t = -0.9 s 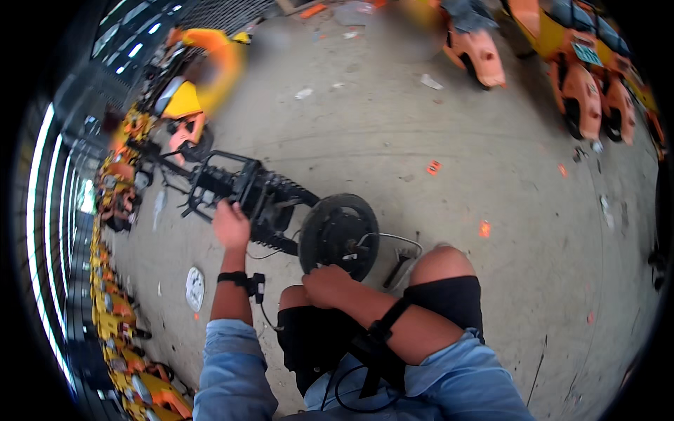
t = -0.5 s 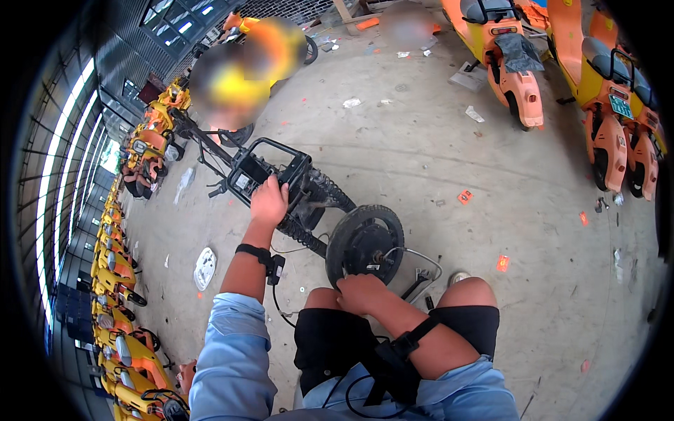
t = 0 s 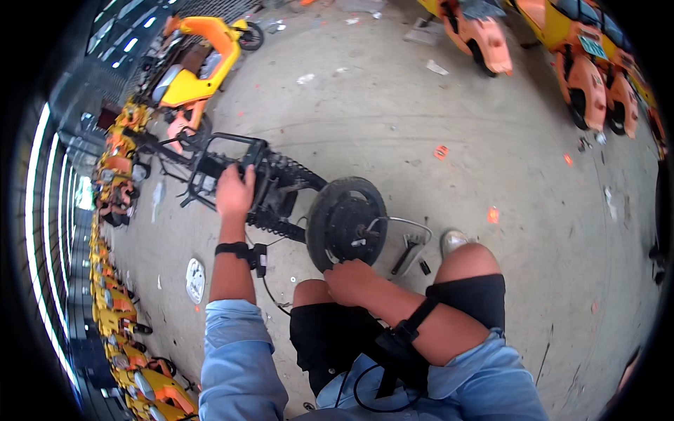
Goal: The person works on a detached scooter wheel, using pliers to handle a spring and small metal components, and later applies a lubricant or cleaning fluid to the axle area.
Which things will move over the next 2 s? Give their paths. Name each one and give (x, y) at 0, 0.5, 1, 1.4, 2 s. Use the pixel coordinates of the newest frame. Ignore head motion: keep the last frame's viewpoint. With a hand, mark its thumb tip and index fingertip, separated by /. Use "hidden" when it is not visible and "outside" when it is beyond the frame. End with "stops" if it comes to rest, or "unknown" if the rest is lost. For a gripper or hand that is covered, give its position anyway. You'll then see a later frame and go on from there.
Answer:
black scooter wheel with hub motor: (347, 224) (363, 230) (358, 231) (363, 233) (342, 216)
left hand: (250, 168)/(237, 169) (245, 167)/(235, 171) (249, 168)/(237, 182) (249, 170)/(236, 183) (242, 165)/(225, 175)
right hand: (337, 287)/(335, 284) (349, 277)/(347, 269) (359, 279)/(360, 269) (356, 279)/(356, 269) (305, 272)/(303, 264)

